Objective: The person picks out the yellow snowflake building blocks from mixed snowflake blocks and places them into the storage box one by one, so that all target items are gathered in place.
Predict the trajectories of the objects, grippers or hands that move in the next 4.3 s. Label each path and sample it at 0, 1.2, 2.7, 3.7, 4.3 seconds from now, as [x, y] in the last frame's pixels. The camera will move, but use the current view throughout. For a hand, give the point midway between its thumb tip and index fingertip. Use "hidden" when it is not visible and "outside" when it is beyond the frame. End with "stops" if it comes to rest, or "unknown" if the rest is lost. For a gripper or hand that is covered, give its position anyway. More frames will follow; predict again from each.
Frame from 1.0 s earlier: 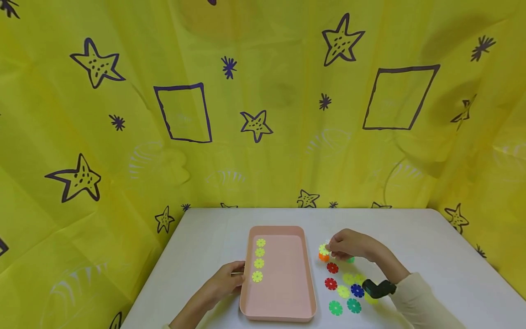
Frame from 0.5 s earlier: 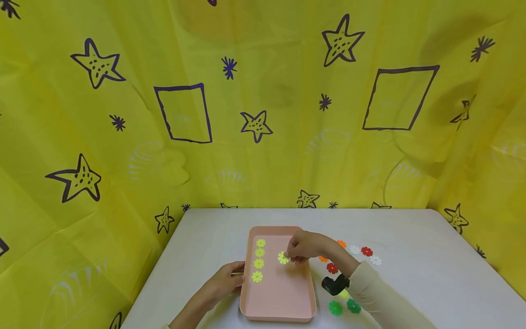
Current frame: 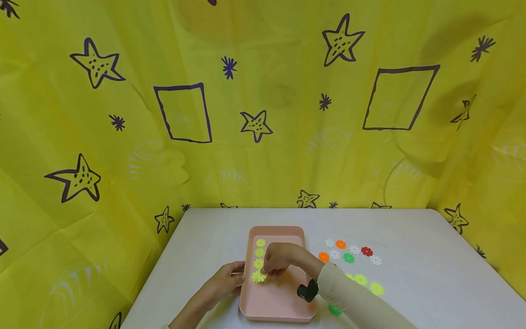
yellow snowflake block: [261, 276] [256, 290] stops
yellow snowflake block: [349, 277] [349, 277] [348, 278] hidden [316, 240]
right hand: [269, 277] [269, 284] [350, 279] unknown

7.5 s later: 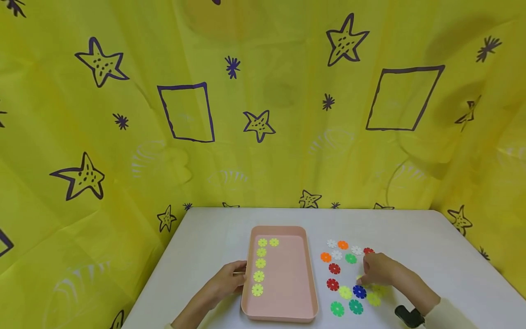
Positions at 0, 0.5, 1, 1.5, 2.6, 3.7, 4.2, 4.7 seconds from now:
yellow snowflake block: [362, 281] [363, 279] [364, 276] [358, 271] [296, 237] [273, 251] stops
right hand: [365, 279] [366, 280] [370, 277] [366, 272] [304, 241] [283, 255] [287, 248] [325, 247]

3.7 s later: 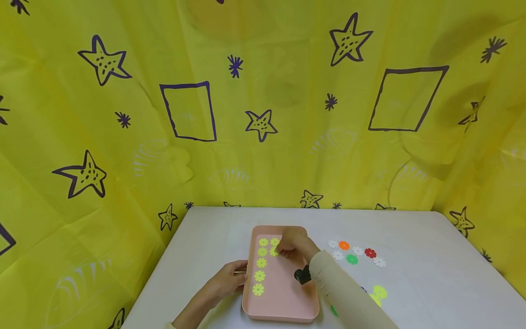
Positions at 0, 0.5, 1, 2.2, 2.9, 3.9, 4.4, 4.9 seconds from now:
yellow snowflake block: [346, 293] [346, 293] [346, 293] [345, 289] [348, 278] [303, 244] [278, 255] [272, 261]
right hand: [284, 255] [288, 248] [326, 248] [349, 290] [353, 277] [312, 249] [288, 257] [281, 265]

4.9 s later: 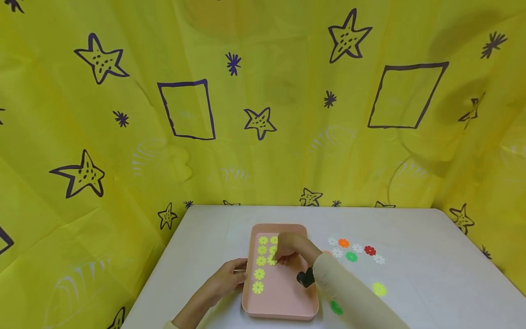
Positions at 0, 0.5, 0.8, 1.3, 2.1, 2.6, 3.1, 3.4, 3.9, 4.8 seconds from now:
yellow snowflake block: [379, 289] [379, 289] [379, 289] [379, 289] [379, 289] [381, 287] [367, 276] [359, 270] [306, 250] [272, 271]
right hand: [281, 264] [285, 260] [300, 246] [356, 254] [383, 291] [384, 289] unknown

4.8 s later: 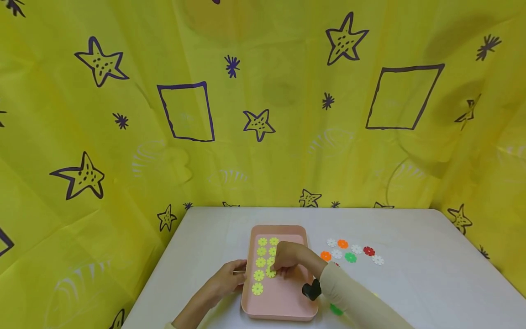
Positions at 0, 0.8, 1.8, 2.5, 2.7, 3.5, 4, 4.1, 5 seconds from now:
yellow snowflake block: [373, 298] [373, 298] [373, 298] [375, 299] [377, 299] [359, 275] [309, 259] [299, 260] [272, 285]
right hand: [278, 274] [288, 264] [372, 290] [379, 299] [383, 299] [369, 279] [318, 262] [308, 263] [280, 285]

